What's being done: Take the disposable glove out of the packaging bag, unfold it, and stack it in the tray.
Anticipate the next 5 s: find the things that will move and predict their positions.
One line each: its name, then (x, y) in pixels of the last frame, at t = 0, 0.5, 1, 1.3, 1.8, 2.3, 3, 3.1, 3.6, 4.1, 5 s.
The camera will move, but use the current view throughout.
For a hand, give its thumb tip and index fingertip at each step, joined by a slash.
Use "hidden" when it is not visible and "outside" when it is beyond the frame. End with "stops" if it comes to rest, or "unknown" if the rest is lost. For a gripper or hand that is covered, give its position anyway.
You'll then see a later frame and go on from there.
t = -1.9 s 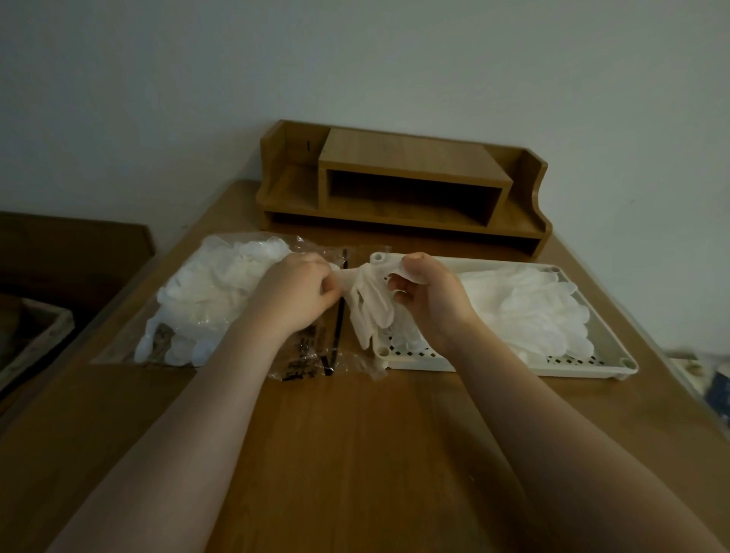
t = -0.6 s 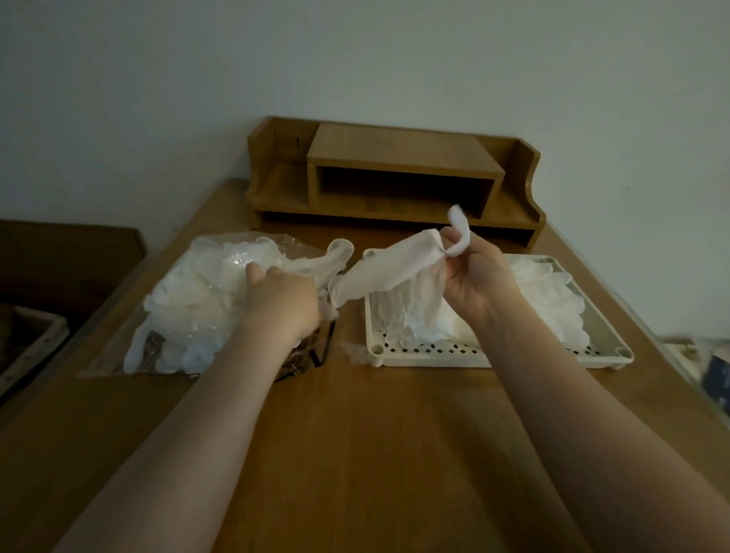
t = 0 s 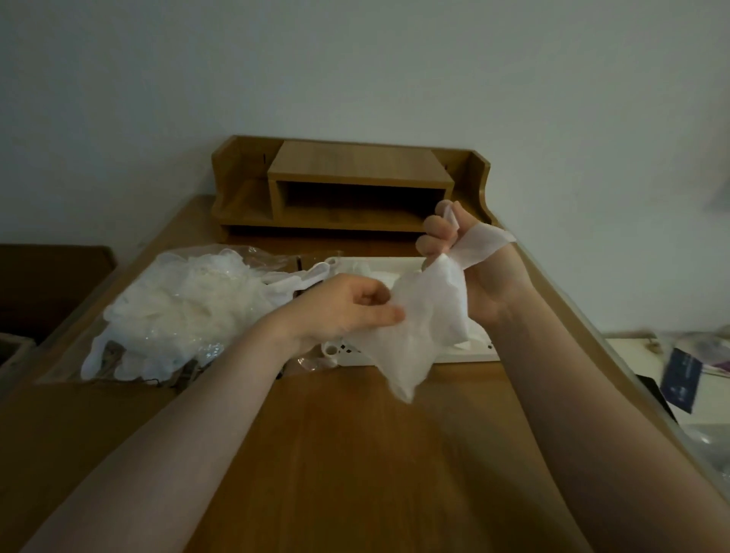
white disposable glove: (424, 314) (486, 303) (510, 304) (514, 316) (513, 269) (496, 220) (458, 295) (458, 298) (465, 295) (465, 295) hidden
left hand: (410, 312)/(405, 315) (417, 257)/(420, 249) (395, 255)/(417, 235) (411, 259)/(428, 228) (407, 215)/(420, 223) (411, 199)/(420, 208) (361, 303)/(377, 309) (373, 296)/(373, 307) (424, 326)/(392, 276) (374, 258)/(379, 240) (350, 283)/(346, 247)
right hand: (441, 202)/(445, 220) (477, 211)/(455, 244) (450, 310)/(436, 298) (474, 272)/(407, 292) (472, 273)/(466, 271) (515, 220)/(505, 219) (467, 307)/(458, 304) (459, 288)/(465, 280) (428, 337)/(445, 275) (359, 288)/(361, 257) (388, 211)/(364, 222)

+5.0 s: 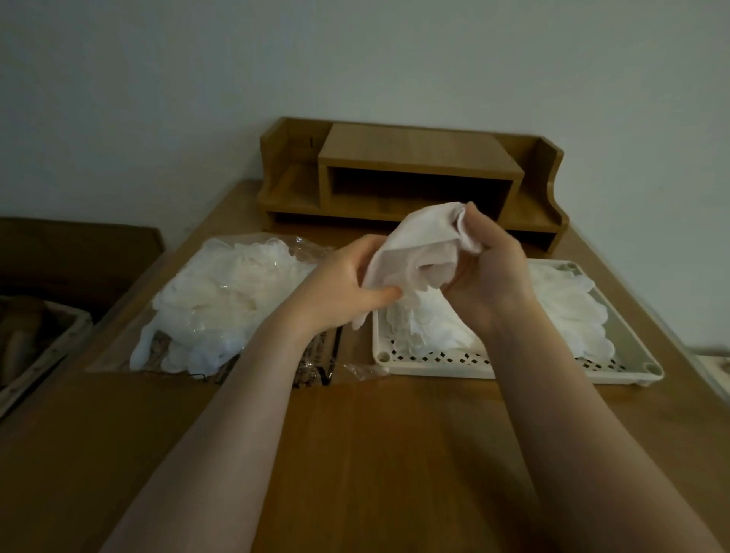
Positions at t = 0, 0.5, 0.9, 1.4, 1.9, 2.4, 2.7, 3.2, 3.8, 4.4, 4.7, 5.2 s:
white disposable glove: (420, 249) (438, 295) (448, 291) (498, 317) (515, 309) (515, 309) (515, 309) (515, 309) (515, 309) (515, 309) (515, 309) hidden
white disposable glove: hidden hidden hidden hidden hidden hidden hidden (323, 297) (369, 262) (360, 279) (388, 260) (464, 274)
left hand: (408, 285)/(405, 244) (395, 246)/(405, 252) (459, 238)/(466, 249) (456, 283)/(447, 297) (438, 267)/(426, 221) (475, 317)/(435, 271) (439, 263)/(438, 221) (325, 209)/(348, 194) (329, 269)/(337, 276) (349, 265)/(340, 277) (363, 296)/(311, 311) (423, 262)/(426, 256)
right hand: (459, 205)/(431, 217) (489, 233)/(488, 251) (467, 271)/(447, 275) (544, 283)/(532, 283) (520, 227)/(537, 216) (478, 296)/(499, 268) (435, 275)/(434, 251) (347, 286)/(346, 295) (405, 229)/(387, 240) (357, 281)/(366, 271) (413, 237)/(407, 248) (513, 246)/(483, 242)

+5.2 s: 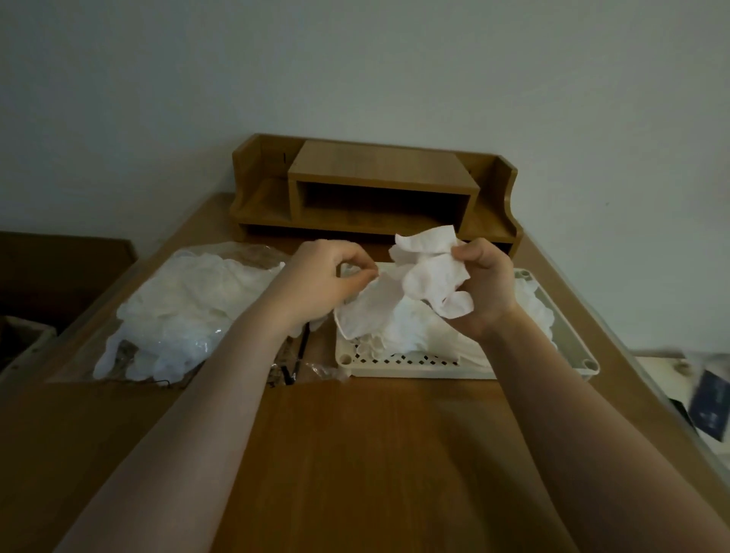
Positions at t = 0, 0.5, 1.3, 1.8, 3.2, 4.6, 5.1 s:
white disposable glove: (416, 279) (497, 306) (486, 314) (488, 303) (457, 312) (457, 312) hidden
left hand: (380, 269)/(383, 264) (494, 302)/(482, 281) (468, 241)/(468, 253) (429, 272)/(430, 271) (394, 338)/(367, 339) (344, 235)/(350, 229) (384, 249)/(388, 260)
right hand: (454, 253)/(430, 250) (498, 278)/(482, 244) (488, 289)/(482, 301) (507, 260)/(504, 272) (491, 300)/(509, 297) (347, 276)/(345, 276) (451, 212)/(439, 222)

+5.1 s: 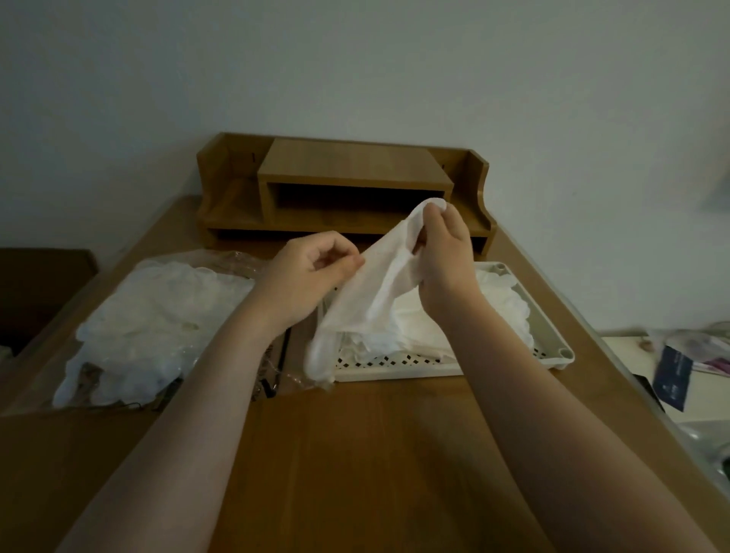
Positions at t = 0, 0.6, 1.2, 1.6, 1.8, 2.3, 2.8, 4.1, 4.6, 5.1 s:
white disposable glove: (371, 285) (452, 295) (452, 313) (494, 263) (470, 255) (464, 251) (433, 310) stops
left hand: (362, 251)/(366, 263) (436, 310)/(434, 279) (439, 264)/(446, 272) (427, 217)/(435, 222) (425, 206)/(430, 223) (416, 240)/(404, 256) (398, 316)/(379, 328) (302, 226)/(319, 218) (270, 247)/(292, 244) (313, 283)/(294, 298)
right hand: (426, 210)/(415, 221) (502, 246)/(486, 245) (454, 264)/(433, 258) (510, 211)/(511, 225) (496, 244)/(506, 253) (489, 248)/(487, 247) (458, 302)/(452, 324) (291, 299)/(287, 294) (286, 295)/(286, 303) (343, 231)/(334, 244)

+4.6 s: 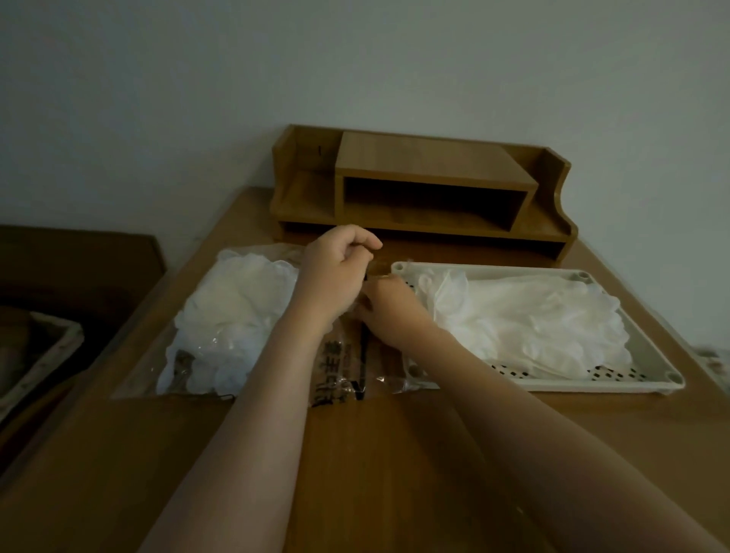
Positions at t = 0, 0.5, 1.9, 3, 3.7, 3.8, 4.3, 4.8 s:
white disposable glove: hidden (409, 276) (603, 301) (565, 333) stops
left hand: (358, 244)/(382, 242) (399, 284)/(377, 299) (492, 259)/(502, 249) (485, 320)/(496, 293) (505, 347)/(454, 267) (505, 307)/(477, 243) (315, 262)/(324, 249) (319, 253)/(335, 235)
right hand: (361, 294)/(360, 301) (436, 232)/(430, 245) (623, 239)/(614, 237) (470, 281)/(462, 258) (503, 318)/(522, 285) (511, 284)/(508, 269) (336, 320)/(333, 329) (310, 356)/(327, 360)

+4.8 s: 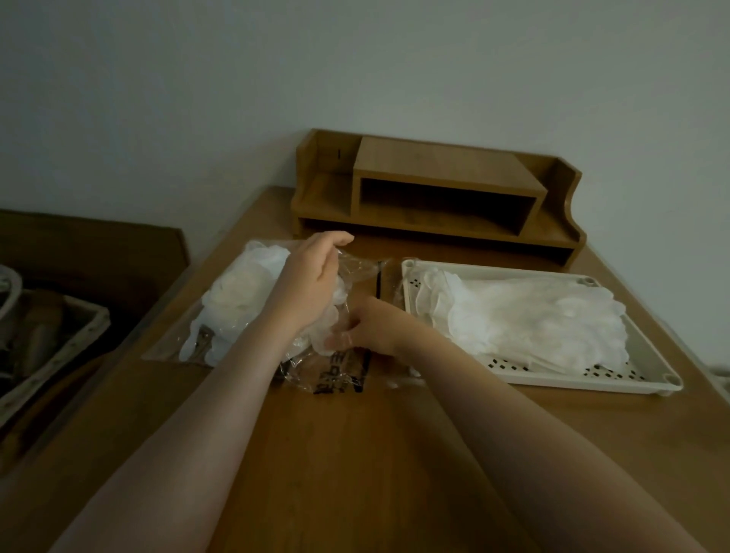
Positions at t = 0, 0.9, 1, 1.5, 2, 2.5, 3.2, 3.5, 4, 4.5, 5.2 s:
white disposable glove: hidden (419, 267) (437, 259) (506, 270) (526, 307) (571, 329) (586, 319) (557, 314) (520, 311) (533, 312) (533, 312)
left hand: (335, 245)/(351, 229) (356, 279)/(332, 307) (392, 281)/(365, 257) (435, 281)/(441, 284) (470, 272)/(487, 261) (536, 288)/(542, 283) (500, 282)/(525, 294) (477, 277)/(479, 300) (456, 262)/(443, 264) (513, 305)/(493, 286) (428, 257)/(431, 234)
right hand: (322, 339)/(338, 344) (492, 219)/(493, 230) (507, 218)/(515, 229) (612, 216)/(615, 205) (583, 290)/(581, 239) (575, 330)/(580, 258) (638, 301)/(626, 322) (594, 277)/(596, 299) (576, 259)/(577, 266) (492, 317)/(485, 290) (444, 296)/(435, 271)

